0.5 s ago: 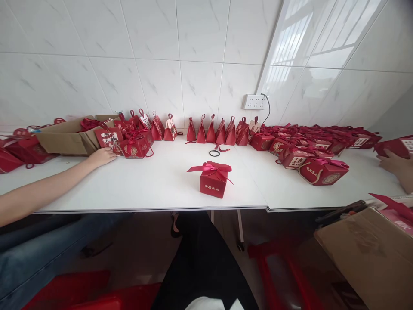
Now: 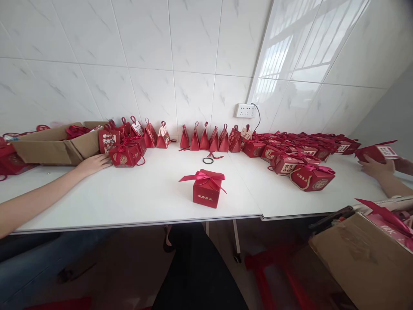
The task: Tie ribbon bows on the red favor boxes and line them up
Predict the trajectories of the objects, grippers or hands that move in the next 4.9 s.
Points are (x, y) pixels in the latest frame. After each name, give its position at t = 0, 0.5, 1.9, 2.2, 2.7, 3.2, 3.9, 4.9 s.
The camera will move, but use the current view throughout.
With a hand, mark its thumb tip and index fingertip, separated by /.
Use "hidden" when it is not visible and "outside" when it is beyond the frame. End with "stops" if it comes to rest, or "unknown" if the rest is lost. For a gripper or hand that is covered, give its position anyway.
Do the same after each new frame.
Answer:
red square favor box with ribbon bow: (207, 189) (207, 189) (208, 192) (209, 193) (210, 192) (210, 192) (211, 187) (221, 195)
right hand: (365, 139)/(355, 151) (258, 178)/(253, 183) (212, 199)/(213, 213) (219, 196)/(220, 213) (211, 200)/(226, 179) (212, 199)/(224, 178) (218, 198)/(226, 172) (236, 184)/(239, 198)

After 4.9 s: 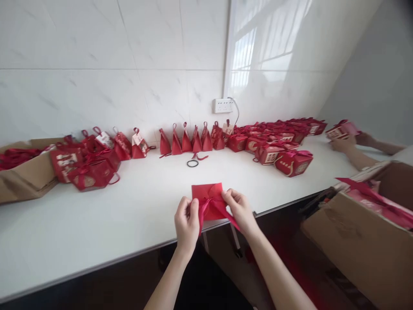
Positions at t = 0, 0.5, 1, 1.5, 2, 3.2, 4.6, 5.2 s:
red square favor box with ribbon bow: (208, 201) (220, 195) (224, 197) (260, 182) (285, 188) (343, 214) outside outside
right hand: (220, 190)/(225, 204) (235, 184)/(238, 198) (230, 225)/(234, 176) (262, 198)/(290, 163) (295, 204)/(326, 170) (345, 233)/outside outside outside

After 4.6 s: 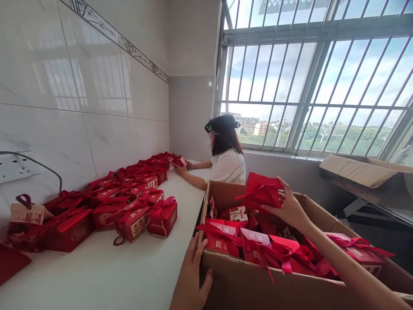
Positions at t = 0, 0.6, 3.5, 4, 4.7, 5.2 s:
red square favor box with ribbon bow: (263, 192) (250, 194) hidden hidden hidden hidden
red hexagonal favor box with ribbon bow: (110, 214) (110, 214) (110, 214) (110, 214) (110, 214) (107, 222)
left hand: (204, 267)/(206, 238) (202, 267)/(205, 243) (219, 279)/(210, 248) (218, 287)/(213, 249) (222, 279)/(214, 248) unknown
right hand: (261, 203)/(274, 178) (265, 189)/(254, 192) unknown

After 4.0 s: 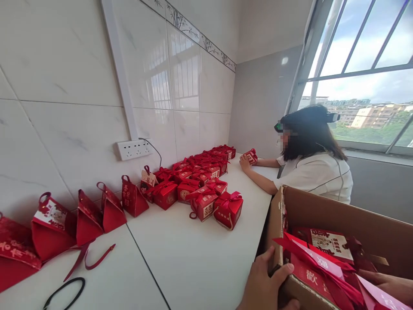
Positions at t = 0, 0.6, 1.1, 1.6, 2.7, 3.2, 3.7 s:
red hexagonal favor box with ribbon bow: (188, 190) (188, 190) (183, 194) (186, 172) outside outside outside
left hand: outside/(291, 267) (302, 309)/(292, 266) unknown

